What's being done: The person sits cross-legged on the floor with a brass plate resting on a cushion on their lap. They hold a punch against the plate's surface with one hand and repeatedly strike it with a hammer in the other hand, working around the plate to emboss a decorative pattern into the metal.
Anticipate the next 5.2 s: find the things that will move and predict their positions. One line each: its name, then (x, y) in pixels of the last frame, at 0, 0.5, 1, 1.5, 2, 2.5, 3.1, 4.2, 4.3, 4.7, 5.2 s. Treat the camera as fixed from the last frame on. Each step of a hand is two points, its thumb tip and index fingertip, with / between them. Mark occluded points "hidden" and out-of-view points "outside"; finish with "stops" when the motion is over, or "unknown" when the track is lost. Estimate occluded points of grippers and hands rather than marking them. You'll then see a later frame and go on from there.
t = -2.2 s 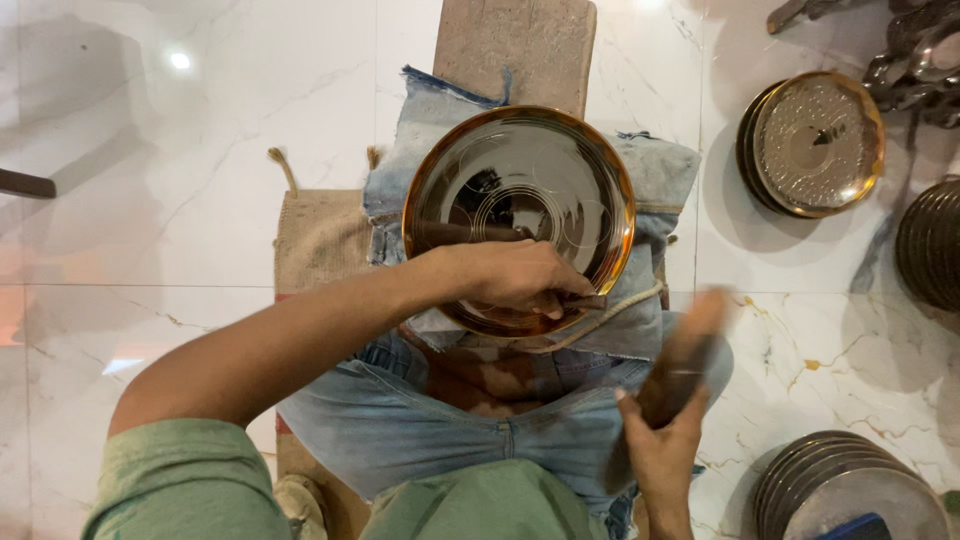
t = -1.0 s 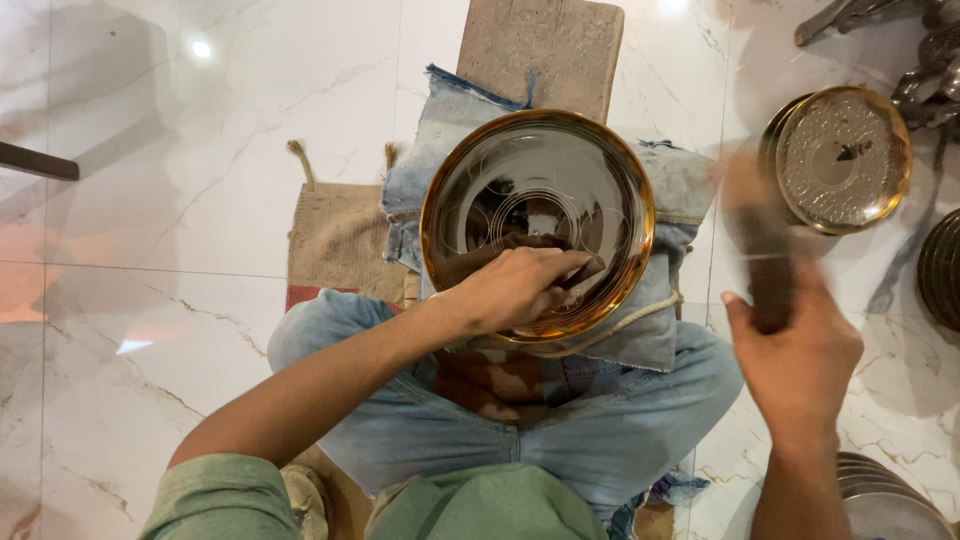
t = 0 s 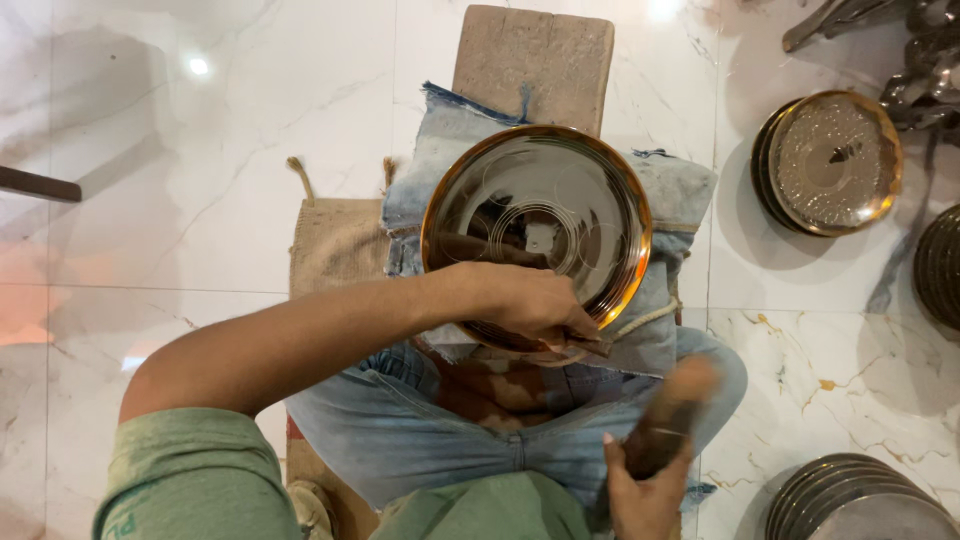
wooden striking stick: (655, 442) (699, 329) (666, 250) (662, 290) (742, 192) (683, 332) (686, 358) (684, 266) (635, 247) (677, 306) (673, 418)
small metal punch: (588, 345) (559, 283) (511, 271) (506, 266) (520, 264) (564, 286) (541, 271) (487, 278) (495, 271) (545, 281) (572, 329)
left hand: (558, 354)/(597, 342) (546, 310)/(560, 274) (522, 297)/(509, 278) (527, 289)/(513, 255) (530, 287)/(521, 249) (547, 314)/(575, 280) (538, 298)/(553, 253) (503, 291)/(487, 275) (509, 293)/(498, 277) (537, 303)/(551, 271) (545, 345)/(580, 325)
right hand: (610, 438)/(680, 413) (682, 350)/(683, 270) (647, 272)/(616, 180) (630, 311)/(684, 251) (668, 245)/(757, 178) (669, 355)/(687, 287) (654, 380)/(715, 327) (632, 270)/(560, 206) (635, 287)/(578, 198) (664, 324)/(687, 244) (625, 421)/(684, 378)

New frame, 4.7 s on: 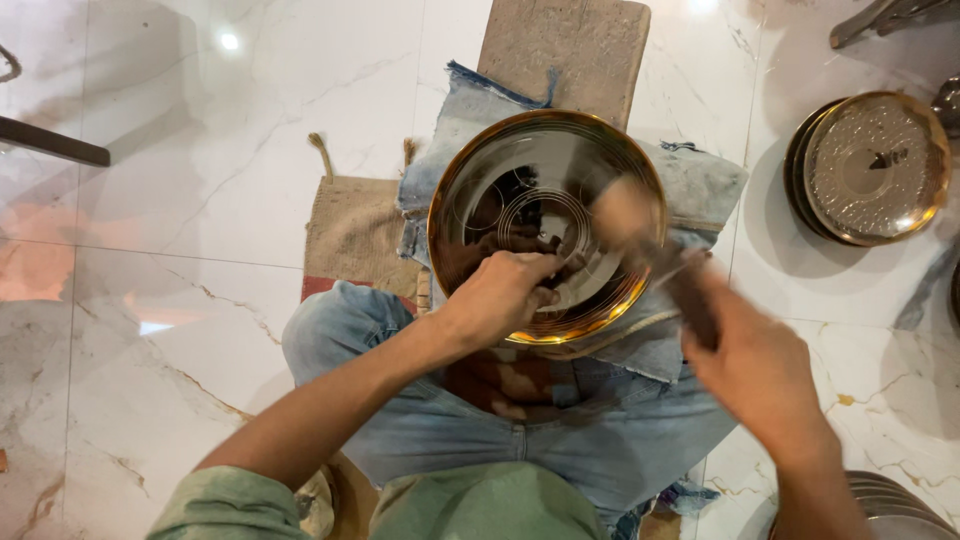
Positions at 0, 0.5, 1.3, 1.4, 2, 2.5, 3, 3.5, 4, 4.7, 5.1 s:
wooden striking stick: (694, 307) (681, 421) (694, 321) (691, 275) (658, 232) (724, 303) (695, 314) (704, 295) (698, 262) (712, 257) (731, 298)
small metal punch: (559, 273) (583, 323) (545, 264) (538, 262) (503, 261) (550, 274) (559, 271) (552, 270) (494, 280) (505, 277) (542, 272)
left hand: (549, 295)/(566, 263) (554, 337)/(591, 320) (541, 293)/(552, 254) (537, 286)/(540, 250) (516, 285)/(505, 257) (539, 300)/(554, 266) (554, 300)/(568, 251) (546, 297)/(559, 255) (511, 290)/(490, 274) (525, 285)/(507, 265) (541, 294)/(553, 262)
right hand: (679, 325)/(710, 244) (631, 420)/(696, 381) (661, 327)/(681, 249) (667, 308)/(678, 222) (655, 275)/(642, 170) (677, 325)/(737, 255) (665, 343)/(712, 268) (672, 330)/(695, 257) (653, 270)/(566, 200) (655, 274)/(607, 172) (691, 307)/(671, 216)

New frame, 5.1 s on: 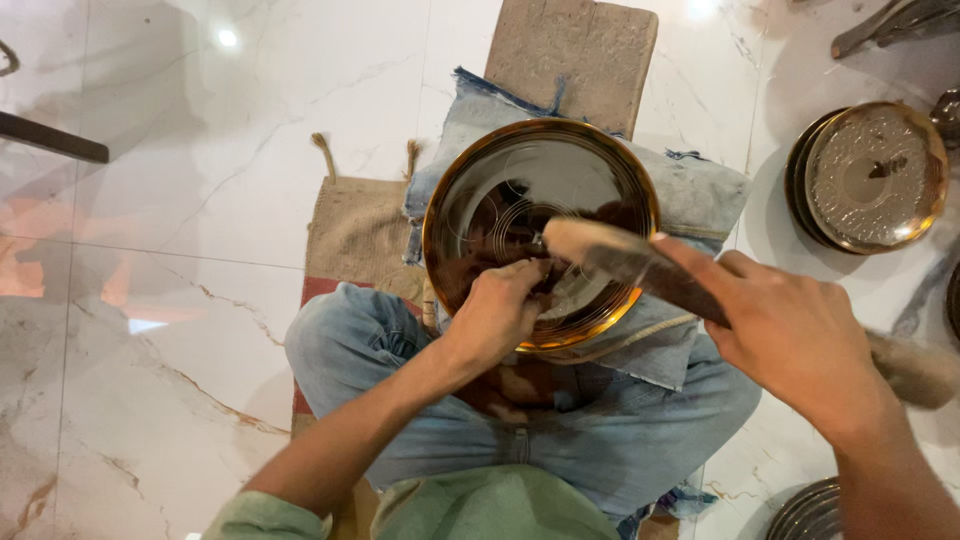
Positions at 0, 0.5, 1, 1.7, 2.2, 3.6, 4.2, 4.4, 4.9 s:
wooden striking stick: (735, 305) (685, 402) (681, 388) (691, 264) (725, 270) (736, 289) (666, 254) (701, 284) (636, 306)
small metal punch: (546, 276) (590, 323) (539, 275) (502, 276) (506, 287) (518, 283) (513, 283) (517, 280) (429, 239)
left hand: (545, 298)/(557, 266) (567, 347)/(604, 323) (547, 303)/(550, 252) (520, 295)/(503, 264) (527, 295)/(510, 269) (538, 302)/(526, 284) (540, 298)/(516, 289) (543, 302)/(520, 294) (463, 233)/(442, 228)
right hand: (695, 314)/(676, 222) (650, 408)/(715, 371) (641, 398)/(704, 350) (651, 270)/(604, 185) (660, 282)/(613, 186) (695, 280)/(618, 211) (673, 290)/(621, 184) (690, 284)/(604, 218) (605, 326)/(661, 266)

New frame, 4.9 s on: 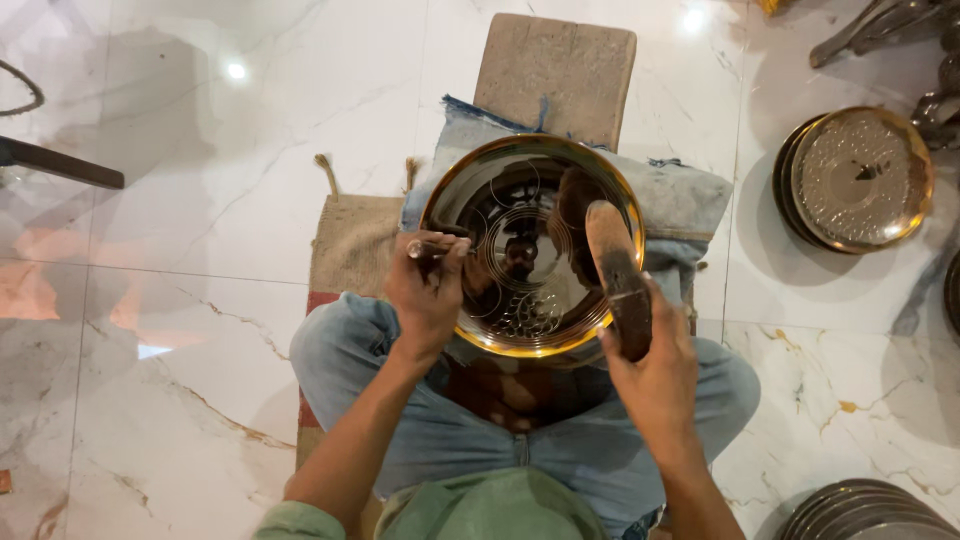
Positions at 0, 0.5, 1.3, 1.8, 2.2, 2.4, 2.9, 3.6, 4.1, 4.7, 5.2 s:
wooden striking stick: (630, 307) (762, 290) (659, 250) (660, 258) (678, 267) (725, 313) (632, 279) (647, 168) (752, 316) (670, 437) (659, 489)
small metal punch: (427, 249) (468, 300) (475, 297) (485, 294) (528, 279) (553, 294) (484, 281) (505, 290) (548, 286) (596, 342) (586, 373)
left hand: (460, 242)/(440, 238) (497, 303)/(475, 294) (500, 302)/(485, 290) (504, 300)/(490, 294) (532, 303)/(534, 277) (554, 315)/(560, 292) (512, 286)/(496, 267) (536, 301)/(514, 283) (555, 302)/(560, 268) (566, 360)/(601, 342) (555, 378)/(582, 378)
right hand: (602, 329)/(652, 268) (651, 303)/(702, 270) (651, 255)/(575, 190) (643, 269)/(568, 193) (690, 321)/(658, 230) (684, 359)/(703, 280) (604, 308)/(655, 247) (623, 249)/(645, 151) (708, 316)/(697, 227) (640, 443)/(701, 410) (618, 480)/(691, 467)

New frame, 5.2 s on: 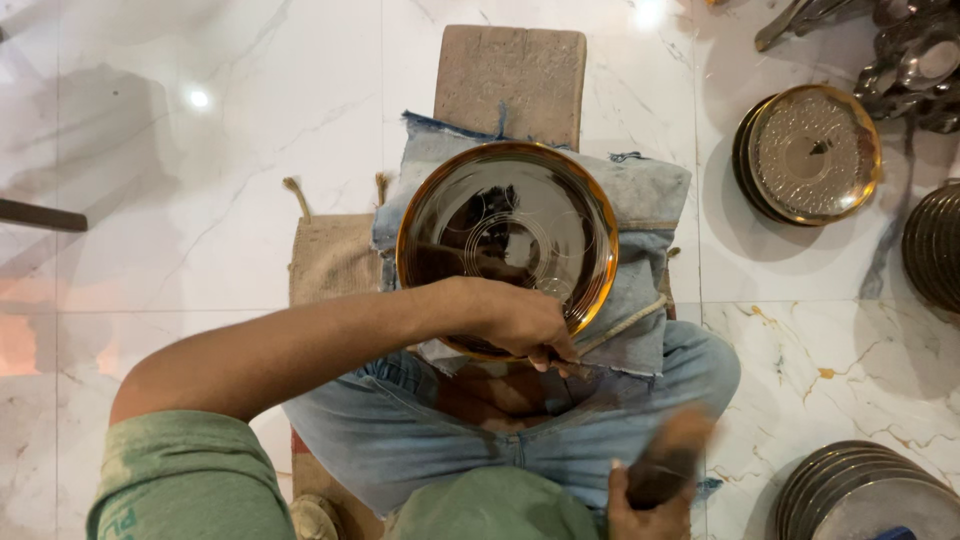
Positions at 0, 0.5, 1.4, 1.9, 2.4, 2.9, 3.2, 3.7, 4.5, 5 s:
wooden striking stick: (657, 472) (685, 454) (683, 373) (630, 239) (640, 262) (663, 374) (629, 430) (657, 439) (627, 361) (680, 267)
small metal punch: (573, 368) (574, 353) (499, 251) (485, 289) (509, 280) (566, 313) (569, 346) (565, 343) (536, 286) (477, 291)
left hand: (543, 376)/(569, 373) (546, 361)/(587, 355) (516, 280)/(508, 237) (509, 300)/(487, 276) (519, 299)/(515, 267) (544, 329)/(576, 301) (543, 356)/(580, 338) (538, 354)/(569, 343) (523, 306)/(540, 277) (506, 296)/(488, 282)
right hand: (616, 468)/(685, 447) (616, 451)/(698, 428) (645, 400)/(709, 336) (617, 271)/(607, 184) (660, 304)/(606, 214) (648, 397)/(684, 339) (611, 442)/(674, 405) (607, 446)/(690, 409) (607, 395)/(653, 325) (629, 297)/(714, 237)

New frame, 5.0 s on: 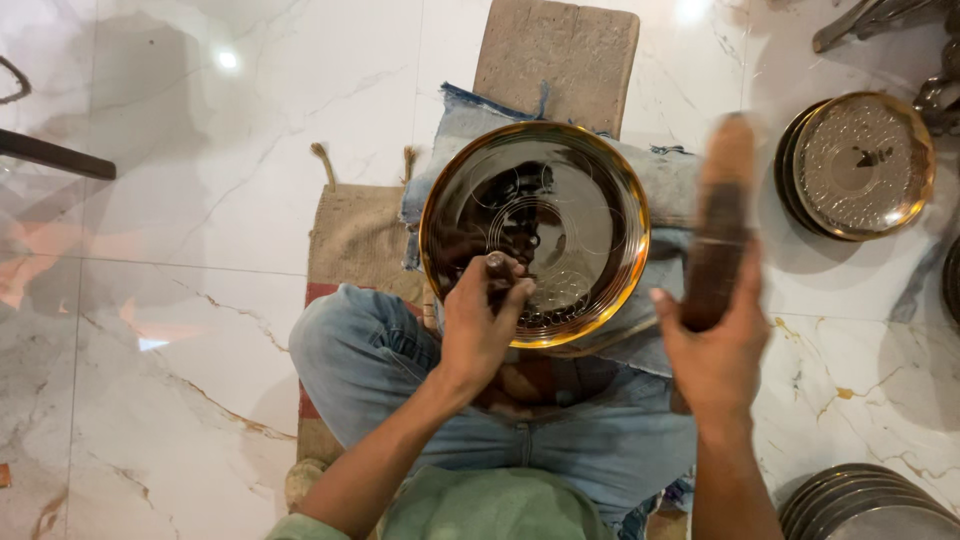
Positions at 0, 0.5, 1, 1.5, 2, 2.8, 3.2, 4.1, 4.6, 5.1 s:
wooden striking stick: (713, 270) (720, 169) (745, 300) (730, 381) (711, 427) (728, 293) (705, 295) (720, 329) (679, 390) (672, 344)
small metal punch: (498, 274) (502, 275) (540, 272) (592, 308) (596, 316) (561, 270) (498, 266) (553, 265) (589, 279) (584, 279)
left hand: (528, 283)/(511, 267) (530, 280)/(510, 266) (549, 283)/(554, 247) (571, 324)/(606, 302) (574, 329)/(612, 312) (551, 289)/(566, 256) (523, 271)/(504, 259) (553, 280)/(571, 252) (562, 296)/(604, 272) (559, 296)/(596, 270)
right hand: (654, 296)/(754, 242) (629, 271)/(696, 161) (697, 306)/(687, 206) (670, 387)/(739, 351) (643, 421)/(722, 398) (684, 341)/(716, 262) (684, 299)/(643, 214) (687, 321)/(718, 255) (637, 403)/(708, 365) (654, 366)/(722, 317)

